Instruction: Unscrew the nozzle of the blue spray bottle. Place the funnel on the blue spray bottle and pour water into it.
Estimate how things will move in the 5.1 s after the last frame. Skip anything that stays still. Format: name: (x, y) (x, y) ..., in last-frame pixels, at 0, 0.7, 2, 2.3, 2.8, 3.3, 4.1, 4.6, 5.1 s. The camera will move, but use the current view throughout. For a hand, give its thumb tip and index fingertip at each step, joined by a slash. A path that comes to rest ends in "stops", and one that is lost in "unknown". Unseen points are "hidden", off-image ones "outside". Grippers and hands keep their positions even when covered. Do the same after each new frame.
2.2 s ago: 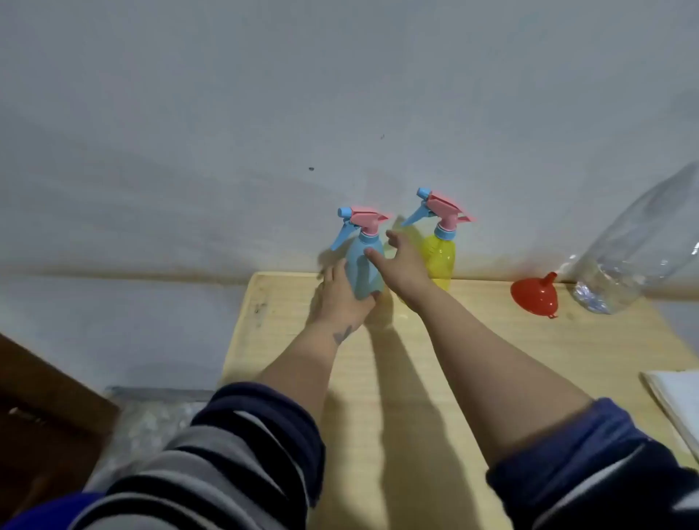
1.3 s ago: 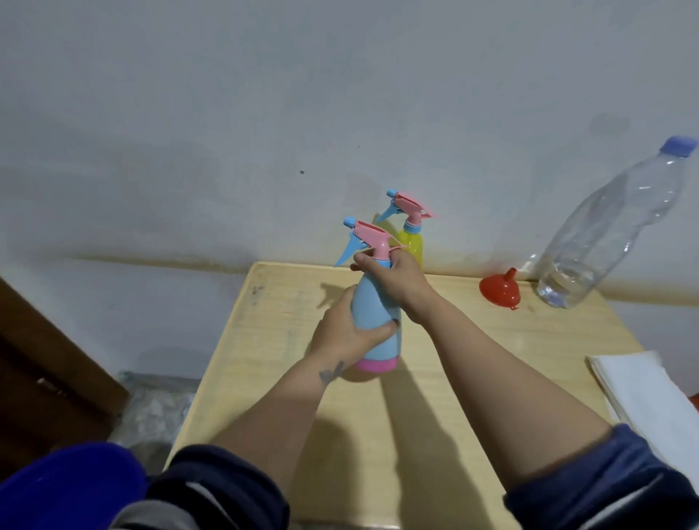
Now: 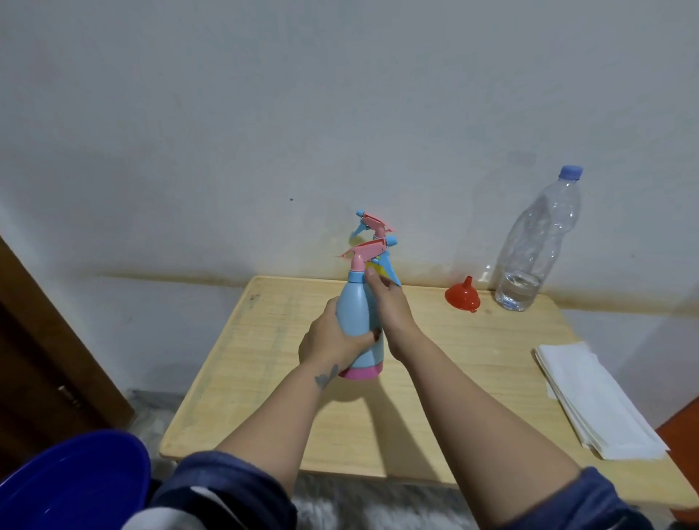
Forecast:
blue spray bottle with pink base: (359, 326) (371, 344) (343, 360) (345, 358) (369, 339) (369, 339) (359, 345) (355, 353) (354, 352)
pink and blue spray nozzle: (368, 254) (375, 273) (420, 374) stops
red funnel: (463, 295) (463, 295) (463, 295) (463, 295) (463, 295) (462, 294) (430, 309) (366, 291) (346, 302)
left hand: (378, 331)/(350, 301) (390, 351)/(359, 318) (363, 376)/(338, 333) (364, 376)/(339, 334) (382, 354)/(351, 320) (380, 360)/(349, 323) (376, 364)/(351, 324) stops
right hand: (363, 267)/(357, 283) (367, 281)/(378, 287) (436, 377)/(431, 394) (453, 355)/(450, 369) (464, 313)/(473, 304) (452, 301)/(471, 288) (412, 299)/(426, 284) (343, 290)/(363, 262) (318, 308)/(349, 281)

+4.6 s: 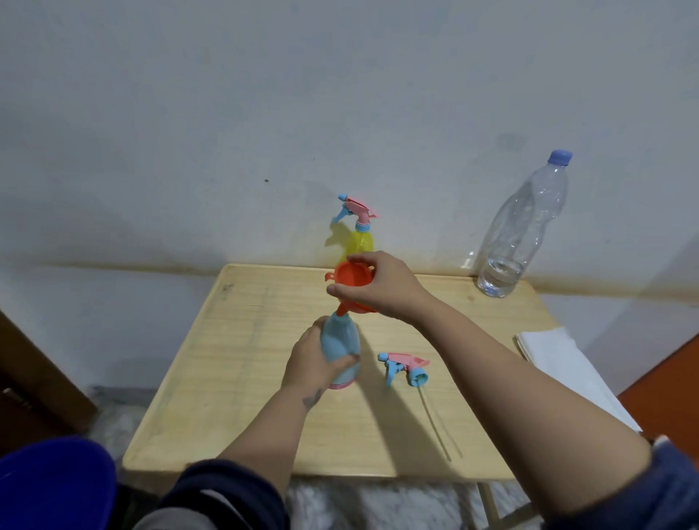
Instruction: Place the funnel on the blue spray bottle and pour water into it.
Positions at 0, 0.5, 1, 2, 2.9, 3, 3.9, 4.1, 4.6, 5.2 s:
red funnel: (353, 284) (330, 296) (342, 302) stops
clear plastic water bottle: (523, 228) (523, 228) (523, 228) (523, 228) (524, 219) (526, 219) (538, 306) (538, 320) (517, 327) (527, 337)
blue bottle cap: (560, 157) (560, 157) (560, 157) (560, 157) (555, 158) (556, 158) (595, 217) (596, 232) (565, 238) (638, 246)
left hand: (360, 357)/(336, 321) (358, 356)/(335, 321) (366, 370)/(326, 313) (503, 369)/(480, 343) (534, 265)/(497, 236) (535, 264)/(498, 236) (544, 365)/(496, 316) (543, 382)/(493, 327) (544, 388)/(477, 324) (548, 349)/(488, 284)
right hand: (329, 285)/(348, 252) (300, 303)/(333, 272) (386, 271)/(390, 281) (565, 347)/(550, 334) (513, 234)/(530, 219) (515, 235)/(532, 219) (531, 331)/(541, 293) (528, 347)/(540, 307) (563, 305)/(561, 268) (561, 233)/(602, 247)

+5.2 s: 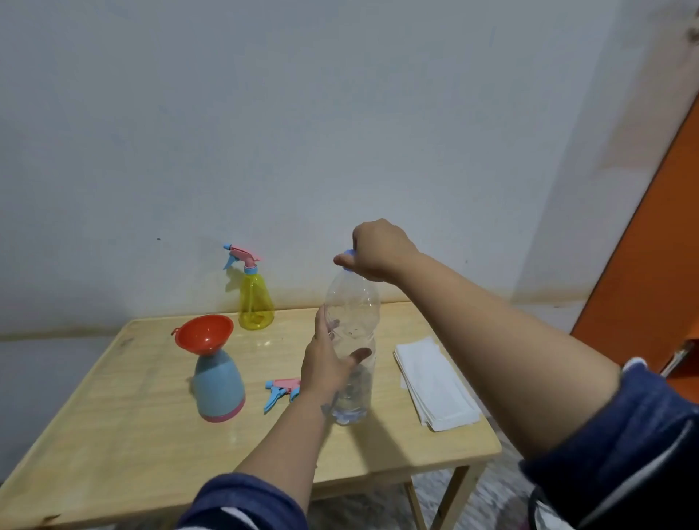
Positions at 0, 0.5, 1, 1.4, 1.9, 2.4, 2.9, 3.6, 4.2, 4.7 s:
clear plastic water bottle: (352, 341) (353, 342) (353, 340) (355, 337) (357, 330) (361, 335) (342, 333) (257, 365) (253, 377) (253, 368)
blue bottle cap: (351, 258) (355, 260) (356, 239) (404, 329) (390, 403) stops
left hand: (369, 349)/(324, 303) (370, 350)/(327, 303) (370, 352)/(328, 303) (371, 353)/(327, 305) (370, 352)/(325, 307) (361, 374)/(305, 324) (229, 395)/(187, 376) (227, 380)/(209, 357) stops
right hand: (341, 256)/(364, 262) (334, 252)/(374, 261) (357, 242)/(345, 234) (402, 334)/(401, 322) (387, 408)/(392, 397) (359, 355)/(373, 308) (319, 349)/(374, 299) (265, 377)/(273, 298) (259, 388)/(256, 309) (260, 381)/(252, 304)

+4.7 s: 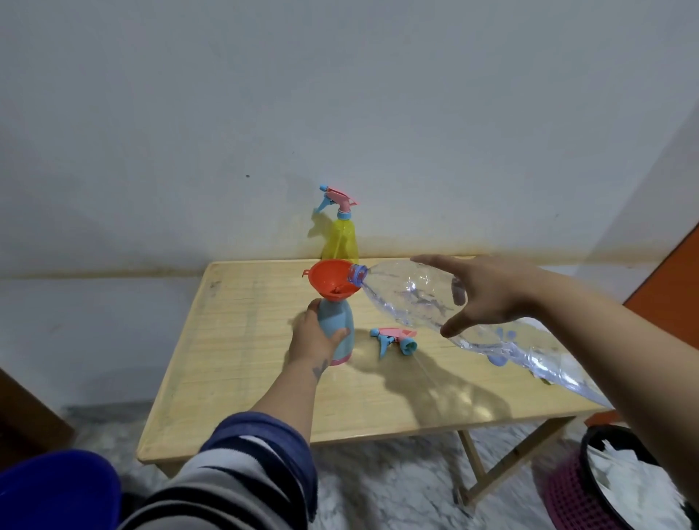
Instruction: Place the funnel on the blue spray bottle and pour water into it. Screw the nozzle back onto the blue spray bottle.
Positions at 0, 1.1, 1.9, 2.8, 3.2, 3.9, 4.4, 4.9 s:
red funnel: (334, 280) (334, 280) (334, 280) (334, 280) (334, 280) (334, 280) (331, 274) (416, 296)
clear plastic water bottle: (481, 319) (482, 317) (477, 334) (498, 258) stops
right hand: (438, 332)/(411, 250) (438, 329)/(412, 246) (429, 335)/(418, 250) (469, 264)/(532, 229) (472, 271)/(538, 238) (356, 313)/(392, 269) (314, 293)/(350, 259) (403, 294)/(428, 284)

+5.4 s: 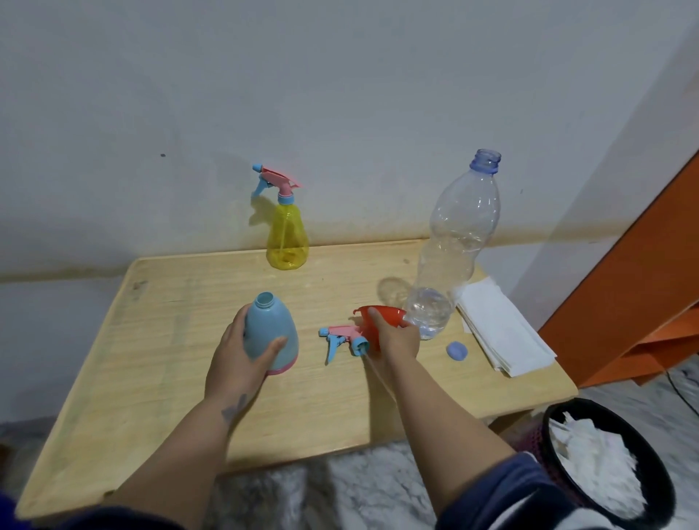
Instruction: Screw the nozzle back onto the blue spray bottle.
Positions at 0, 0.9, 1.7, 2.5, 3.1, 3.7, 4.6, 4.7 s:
pink and blue spray nozzle: (344, 334) (328, 321) (273, 164) (254, 283) (253, 281) (259, 283) (250, 242) (250, 239)
red funnel: (380, 321) (366, 315) stops
left hand: (285, 336)/(256, 303) (284, 336)/(256, 303) (282, 336)/(255, 300) (282, 335)/(255, 303) (281, 336)/(252, 302) (282, 337)/(252, 303) (283, 324)/(269, 294) (281, 321)/(271, 292)
right hand: (366, 308)/(383, 320) (331, 327)/(344, 334) (280, 175)/(272, 187) (258, 302)/(257, 288) (254, 302)/(260, 288) (255, 302)/(260, 290) (256, 261)/(253, 276) (257, 260)/(248, 270)

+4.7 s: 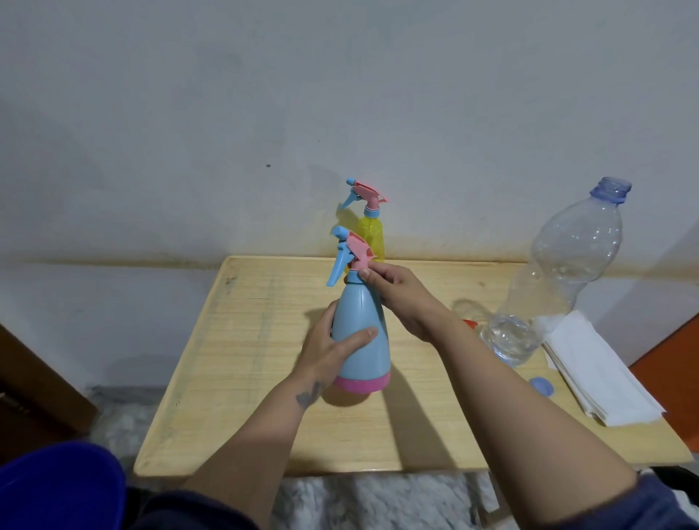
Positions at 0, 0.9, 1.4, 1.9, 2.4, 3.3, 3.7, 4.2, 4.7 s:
blue spray bottle with pink base: (362, 335) (358, 340) (382, 358) (471, 492) (471, 519) (411, 494) (367, 369) (318, 277) (305, 246)
pink and blue spray nozzle: (355, 248) (367, 258) (401, 277) (453, 373) (438, 391) (379, 372) (369, 266) (316, 199) (300, 205)
left hand: (375, 330)/(363, 301) (381, 337)/(347, 305) (404, 362)/(367, 319) (325, 360)/(320, 343) (313, 370)/(311, 353) (293, 368)/(291, 351) (341, 333)/(330, 330) (337, 300)/(303, 268) (313, 269)/(292, 241)
right hand: (356, 268)/(346, 278) (349, 285)/(360, 279) (378, 275)/(381, 285) (431, 361)/(427, 383) (416, 373)/(417, 409) (354, 359)/(363, 393) (352, 247)/(349, 284) (282, 255)/(314, 241) (296, 243)/(310, 222)

